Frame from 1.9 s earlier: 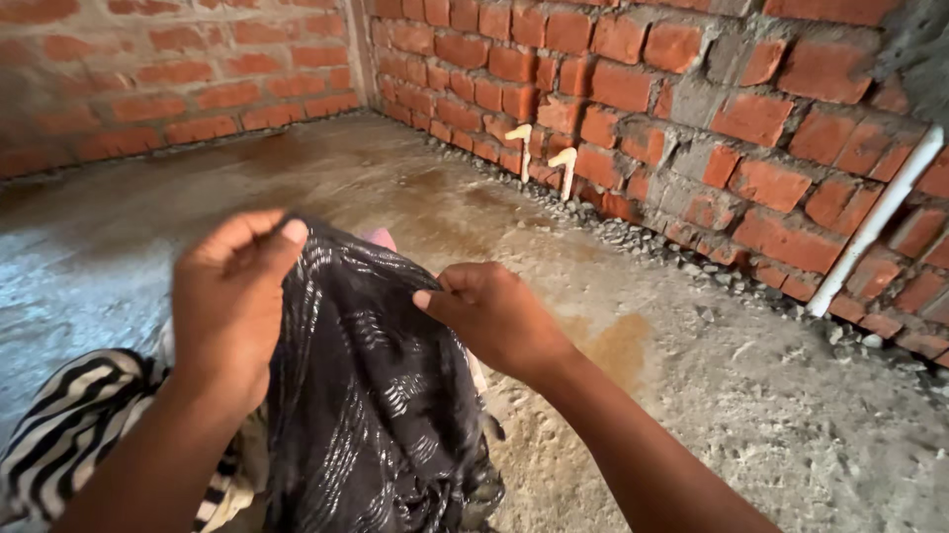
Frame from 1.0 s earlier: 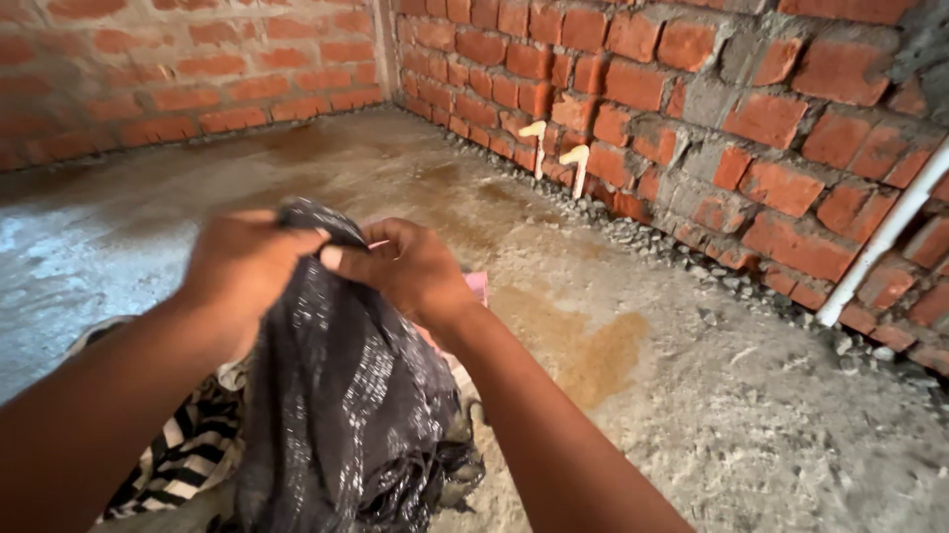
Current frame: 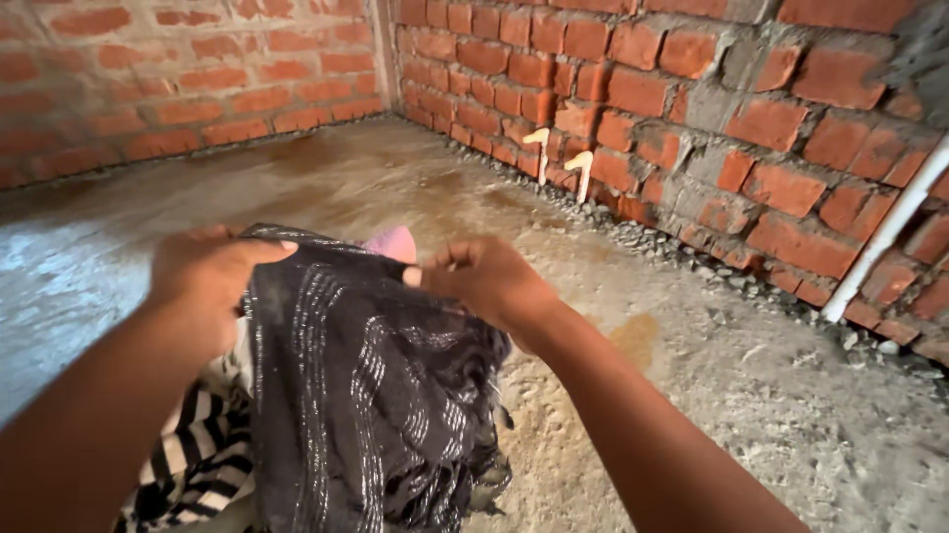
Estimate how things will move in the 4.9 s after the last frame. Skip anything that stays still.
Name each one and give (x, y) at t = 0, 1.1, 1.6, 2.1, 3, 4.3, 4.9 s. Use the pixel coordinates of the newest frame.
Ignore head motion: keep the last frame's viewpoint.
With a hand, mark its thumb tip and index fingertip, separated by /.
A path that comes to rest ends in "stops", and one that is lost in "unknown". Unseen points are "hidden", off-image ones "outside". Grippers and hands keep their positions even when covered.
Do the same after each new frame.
black cloth with silver stripes: (374, 385) (405, 406) (404, 384) (402, 375) (402, 347) (392, 354) (408, 348)
left hand: (289, 245)/(270, 238) (426, 331)/(407, 339) (371, 186)/(372, 200) (392, 223)/(369, 249) (370, 170)/(382, 155) (405, 230)/(402, 210) (326, 285)/(314, 278)
right hand: (410, 281)/(426, 289) (437, 282)/(435, 278) (410, 285)/(411, 287) (431, 278)/(451, 270) (406, 301)/(441, 314) (407, 221)/(410, 222) (501, 207)/(513, 211)

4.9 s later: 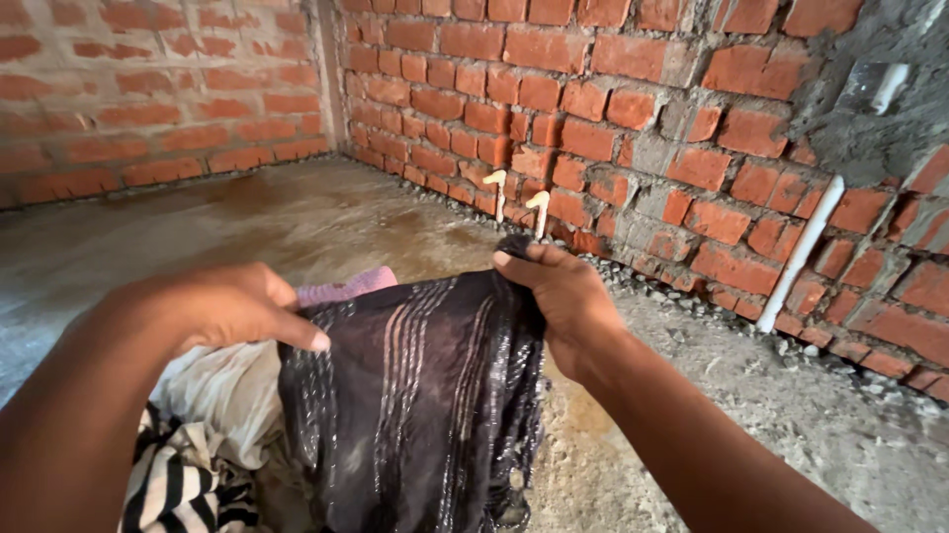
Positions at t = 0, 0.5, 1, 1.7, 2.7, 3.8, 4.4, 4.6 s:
black cloth with silver stripes: (415, 400) (412, 413) (428, 418) (440, 414) (435, 399) (423, 406) (415, 408) (399, 398)
left hand: (327, 343)/(305, 336) (426, 284)/(417, 288) (369, 414)/(383, 381) (418, 330)/(393, 340) (378, 284)/(370, 258) (392, 303)/(375, 311) (406, 306)/(406, 300) (396, 288)/(396, 287)
right hand: (499, 259)/(509, 262) (392, 323)/(401, 307) (475, 282)/(478, 312) (432, 339)/(445, 322) (441, 341)/(462, 319) (448, 323)/(448, 338) (438, 325)/(440, 334) (435, 329)/(435, 332)

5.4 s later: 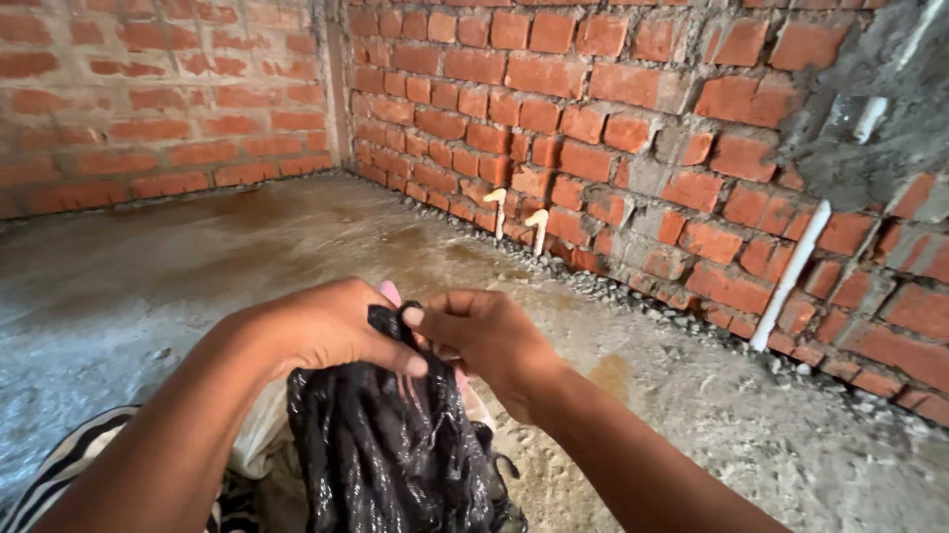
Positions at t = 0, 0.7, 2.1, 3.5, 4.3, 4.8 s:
black cloth with silver stripes: (393, 437) (384, 419) (381, 437) (398, 463) (391, 470) (393, 479)
left hand: (425, 370)/(420, 347) (405, 308)/(388, 300) (377, 312)/(351, 297) (383, 338)/(376, 312) (397, 358)/(393, 352) (408, 381)/(415, 340)
right hand: (410, 314)/(424, 340) (412, 357)/(418, 349) (433, 354)/(429, 339) (469, 378)/(468, 384) (476, 392)/(479, 387) (463, 389)/(457, 394)

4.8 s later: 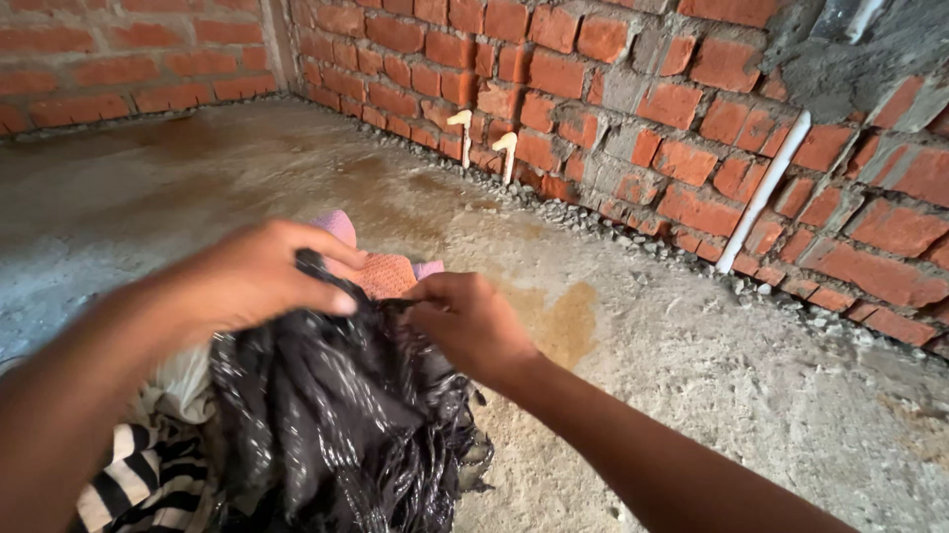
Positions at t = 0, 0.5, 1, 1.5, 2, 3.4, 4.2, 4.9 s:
black cloth with silver stripes: (341, 412) (346, 404) (326, 361) (312, 357) (289, 361) (313, 417) (309, 399) (297, 367)
left hand: (352, 310)/(361, 267) (375, 276)/(360, 268) (318, 201)/(295, 187) (254, 159)/(224, 153) (230, 176)/(203, 164) (319, 311)/(335, 264) (313, 252)/(309, 239) (267, 175)/(268, 160)
right hand: (416, 317)/(410, 323) (371, 316)/(383, 300) (385, 333)/(389, 340) (361, 315)/(366, 321) (373, 269)/(378, 289) (352, 308)/(361, 325) (348, 346)/(362, 360) (329, 321)/(343, 324)

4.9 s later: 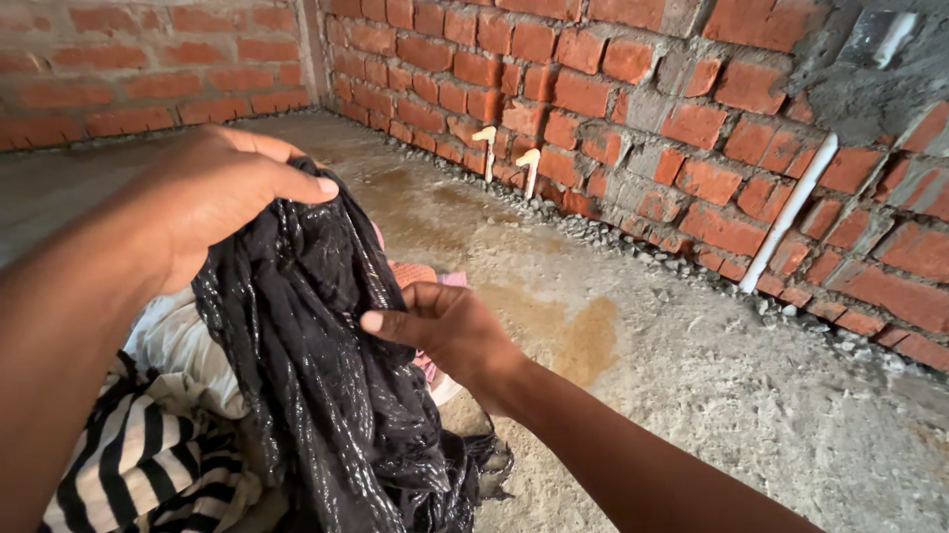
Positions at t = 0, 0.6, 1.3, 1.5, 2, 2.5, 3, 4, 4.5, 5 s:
black cloth with silver stripes: (338, 370) (319, 394) (346, 411) (337, 397) (335, 397) (322, 409) (371, 422) (413, 406) stops
left hand: (320, 190)/(319, 176) (297, 253)/(299, 216) (361, 288)/(353, 272) (347, 256)/(344, 251) (332, 258)/(331, 253) (307, 277)/(298, 269) (394, 300)/(390, 286) (431, 278)/(414, 287) (382, 343)/(369, 346) (383, 278)/(388, 282)
right hand: (368, 328)/(380, 331) (401, 300)/(415, 326) (384, 338)/(397, 356) (378, 364)/(389, 375) (407, 356)/(425, 359) (427, 288)/(434, 299) (377, 340)/(391, 279) (422, 277)/(434, 270) (456, 266)/(465, 254) (372, 312)/(396, 267)

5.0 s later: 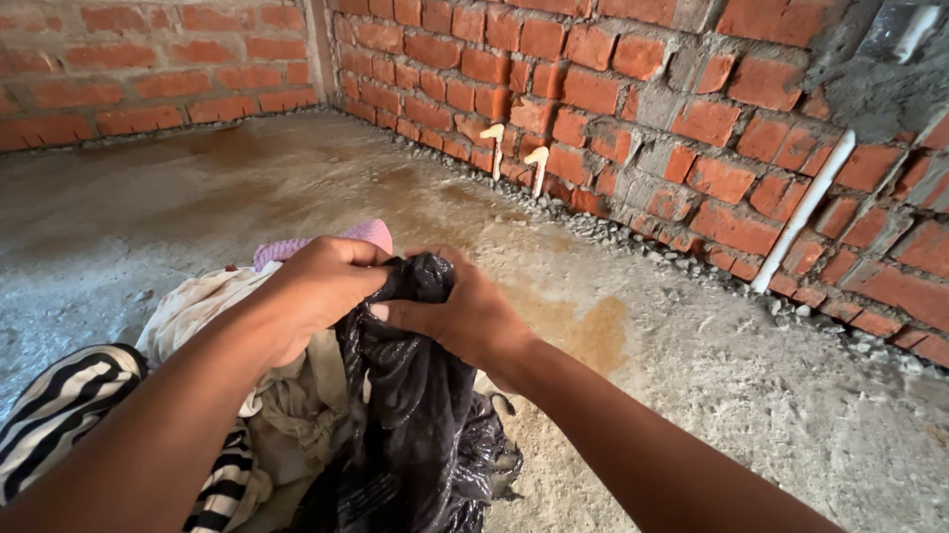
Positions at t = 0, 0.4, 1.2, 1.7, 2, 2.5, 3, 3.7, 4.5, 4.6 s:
black cloth with silver stripes: (418, 403) (427, 402) (430, 408) (431, 412) (420, 409) (432, 412) (421, 413) (428, 415) (438, 398) (437, 398)
left hand: (389, 276)/(395, 280) (398, 331)/(384, 330) (397, 285)/(402, 283) (369, 285)/(359, 281) (377, 289)/(388, 295) (382, 297)/(367, 309) (388, 302)/(403, 310) (384, 317)/(396, 322) (395, 379)/(401, 375) (387, 366)/(392, 367)
right hand: (379, 310)/(403, 265) (449, 293)/(459, 288) (411, 310)/(422, 303) (428, 302)/(448, 298) (392, 304)/(413, 273) (431, 306)/(441, 304) (401, 323)/(408, 315) (404, 328)/(419, 282) (425, 295)/(450, 300) (418, 291)/(433, 291)

